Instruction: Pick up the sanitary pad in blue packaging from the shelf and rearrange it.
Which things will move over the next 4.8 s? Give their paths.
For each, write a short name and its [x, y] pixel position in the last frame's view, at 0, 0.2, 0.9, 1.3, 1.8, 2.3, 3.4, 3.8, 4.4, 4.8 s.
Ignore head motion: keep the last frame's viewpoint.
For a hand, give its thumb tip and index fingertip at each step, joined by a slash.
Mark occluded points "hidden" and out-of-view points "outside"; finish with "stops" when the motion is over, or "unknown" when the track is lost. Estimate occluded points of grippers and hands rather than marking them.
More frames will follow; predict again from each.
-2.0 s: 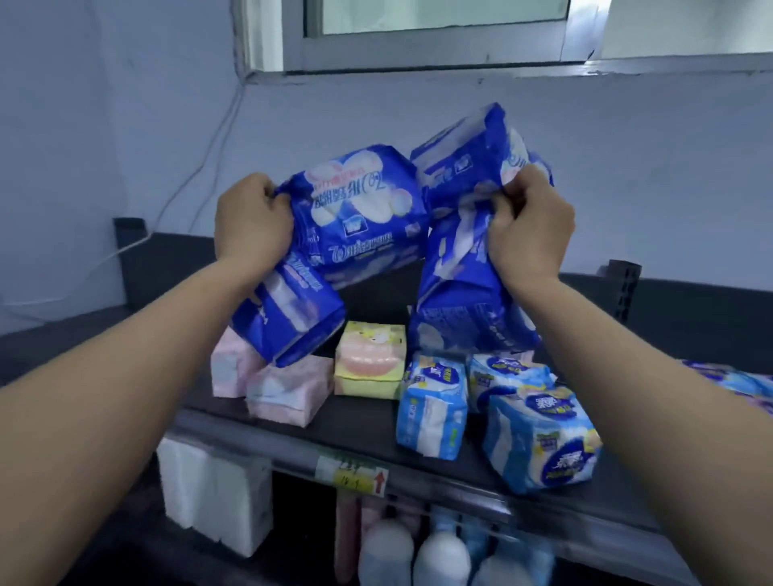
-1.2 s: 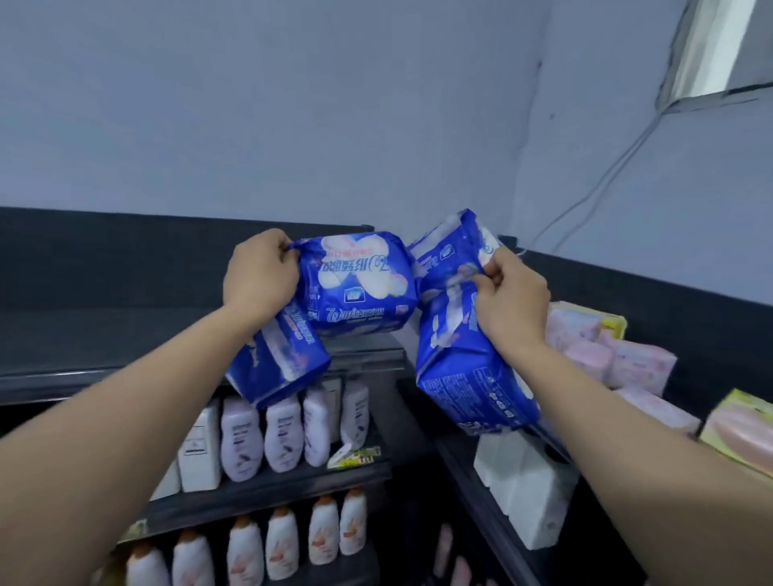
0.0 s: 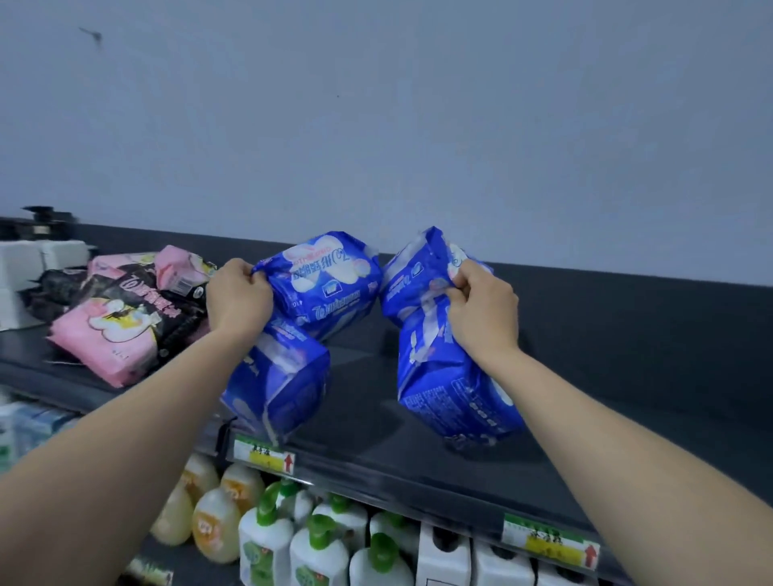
bunch of dark blue sanitary pad packs: [300, 326] [283, 326] [239, 339] [205, 329] [218, 334] [218, 323] hidden hidden hidden hidden
bunch of dark blue sanitary pad packs: [443, 338] [409, 337] [324, 356] [324, 358] [305, 350] [307, 364] hidden hidden hidden hidden
left hand: [252, 272]/[255, 279] [246, 265]/[250, 271] [266, 278]/[259, 276] [202, 324]/[263, 311] [255, 314]/[255, 298] [332, 320]/[353, 305] unknown
right hand: [463, 285]/[462, 294] [415, 284]/[415, 291] [305, 317]/[304, 316] [299, 376]/[305, 325] [270, 353]/[304, 335] [369, 389]/[398, 350] unknown

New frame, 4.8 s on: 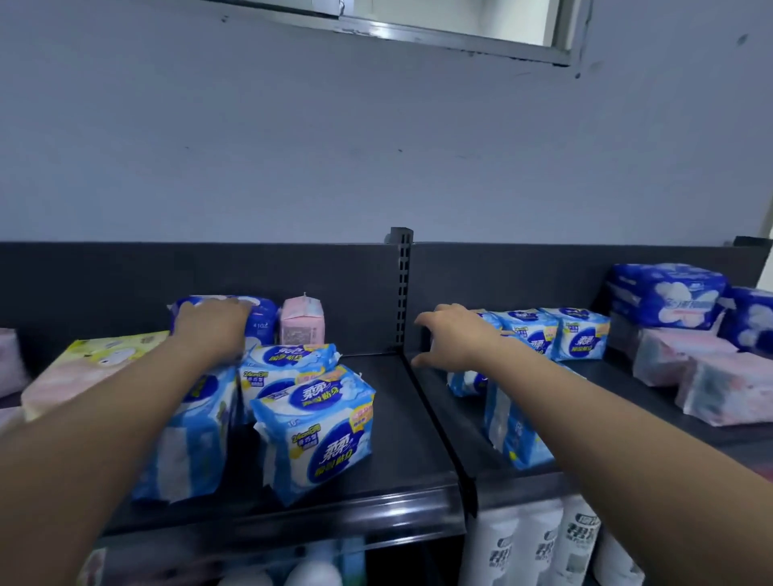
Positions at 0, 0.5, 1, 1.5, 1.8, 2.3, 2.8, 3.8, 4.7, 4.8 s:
bunch of dark blue butterfly-print pad packs: [242, 320] [241, 325] [406, 246] [631, 282] [638, 307] [636, 322] [624, 327] [612, 253] outside hidden
bunch of dark blue butterfly-print pad packs: [751, 320] [751, 320] [751, 320] [751, 320] [751, 320] outside [707, 353] [682, 298] [570, 419] [558, 531]
left hand: [248, 339]/[245, 315] [239, 281]/[228, 283] [393, 201]/[379, 208] [655, 239]/[643, 246] [693, 240]/[690, 246] [705, 284]/[701, 284] [692, 279]/[686, 281] [713, 202]/[698, 201] unknown
right hand: [410, 358]/[418, 327] [429, 345]/[441, 320] [488, 334]/[500, 308] [716, 314]/[713, 251] outside outside [750, 309]/[748, 306] [759, 251]/[758, 250] [642, 276]/[665, 287] [613, 339]/[647, 358]

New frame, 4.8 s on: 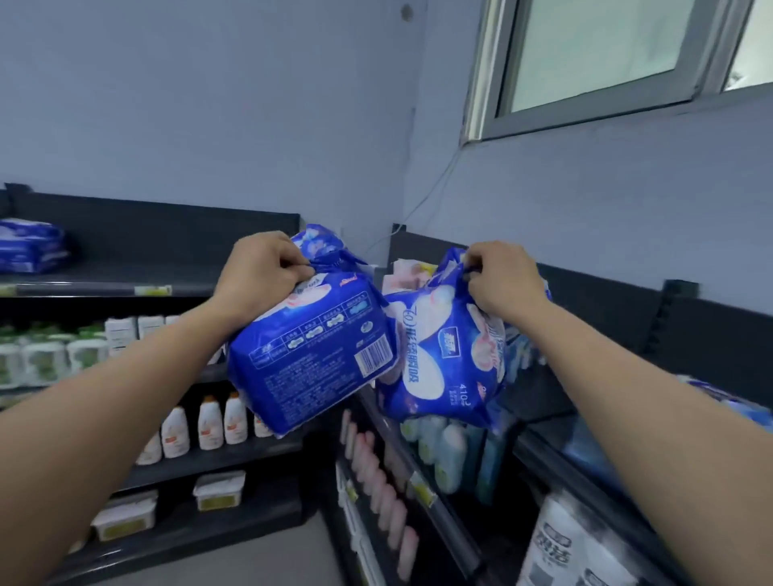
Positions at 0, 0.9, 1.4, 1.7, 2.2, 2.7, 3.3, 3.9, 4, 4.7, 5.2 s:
bunch of dark blue butterfly-print pad packs: [312, 336] [166, 290] [122, 269] [83, 242] [18, 211] outside outside outside outside outside outside
bunch of dark blue butterfly-print pad packs: [447, 344] [264, 309] [208, 283] [167, 258] [96, 228] [48, 221] [35, 232] [27, 233] [24, 226] [15, 222] [22, 214]
left hand: [309, 263]/[310, 267] [158, 260]/[157, 265] [115, 244]/[114, 247] [75, 219]/[75, 222] [6, 181]/[5, 184] outside outside outside outside outside [65, 205]/[67, 198]
right hand: [479, 273]/[466, 272] [261, 259]/[255, 264] [200, 242]/[195, 245] [158, 220]/[152, 220] [103, 195]/[91, 195] [40, 181]/[27, 181] outside outside outside outside [83, 229]/[95, 210]

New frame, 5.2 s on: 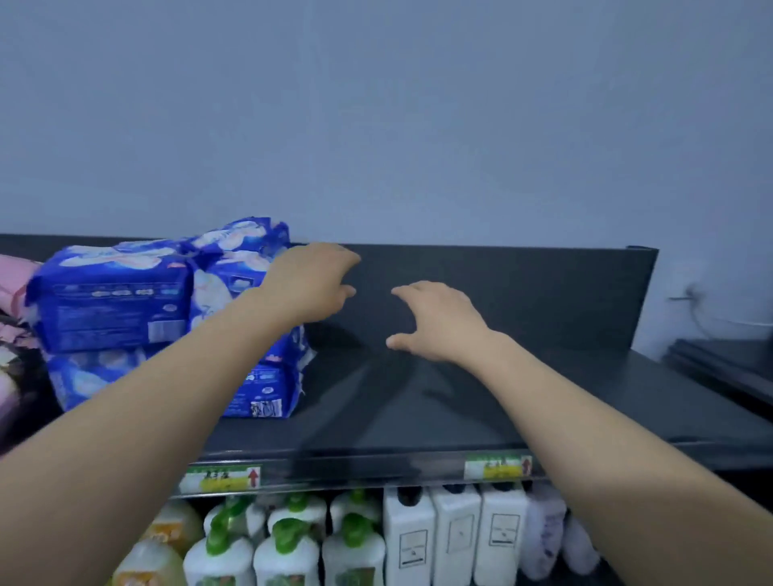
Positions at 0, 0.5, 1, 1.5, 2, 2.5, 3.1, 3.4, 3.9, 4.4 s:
left hand: [350, 283]/[346, 264] [573, 395]/[563, 367] outside outside unknown
right hand: [384, 337]/[392, 286] [681, 453]/[679, 391] outside outside unknown

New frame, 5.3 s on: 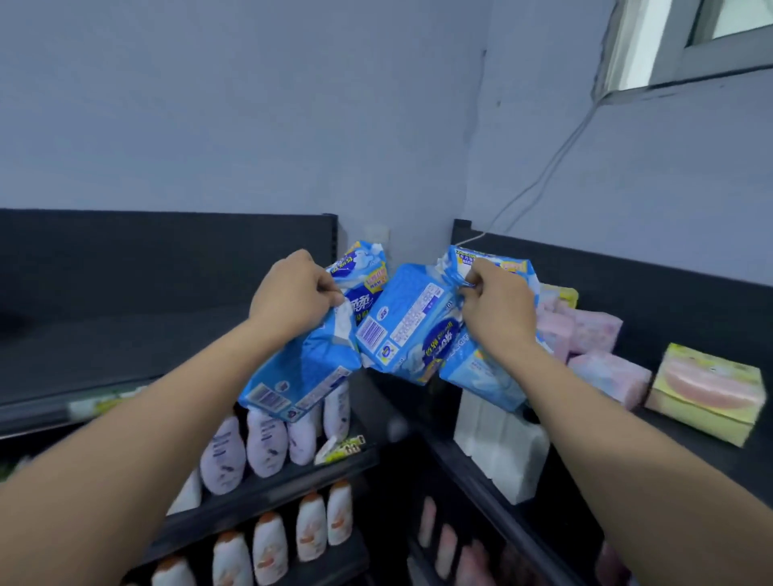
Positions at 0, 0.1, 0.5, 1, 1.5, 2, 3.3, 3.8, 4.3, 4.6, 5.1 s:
bunch of light blue sanitary pad packs: [314, 344] [257, 343] [103, 336] outside outside outside hidden hidden hidden hidden hidden
bunch of light blue sanitary pad packs: [444, 324] [379, 318] [214, 292] [123, 283] [59, 302] [53, 313] [69, 306] stops
left hand: [340, 288]/[339, 289] [283, 286]/[283, 287] [127, 279]/[127, 281] [4, 295]/[4, 295] outside outside [286, 291]/[277, 288] [495, 368]/[486, 353] outside outside outside
right hand: [473, 287]/[468, 288] [415, 282]/[411, 286] [266, 261]/[266, 268] [144, 260]/[139, 265] [62, 289]/[47, 292] [46, 297]/[37, 296] [332, 319]/[348, 302] [580, 421]/[597, 397] outside unknown

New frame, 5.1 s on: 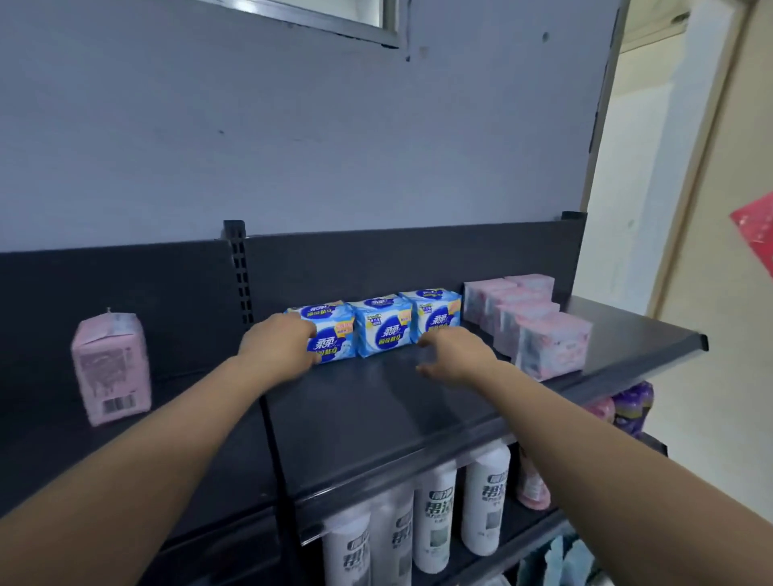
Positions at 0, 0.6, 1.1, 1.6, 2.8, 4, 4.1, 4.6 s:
row of three light blue pad packs: [382, 324] [380, 323] [365, 324] [178, 368] hidden hidden hidden hidden
left hand: [321, 353]/[313, 334] [372, 314]/[365, 301] [350, 316]/[344, 313] [123, 374]/[112, 362] unknown
right hand: [416, 367]/[420, 345] [416, 306]/[404, 298] [397, 302]/[393, 302] [241, 310]/[227, 312] unknown

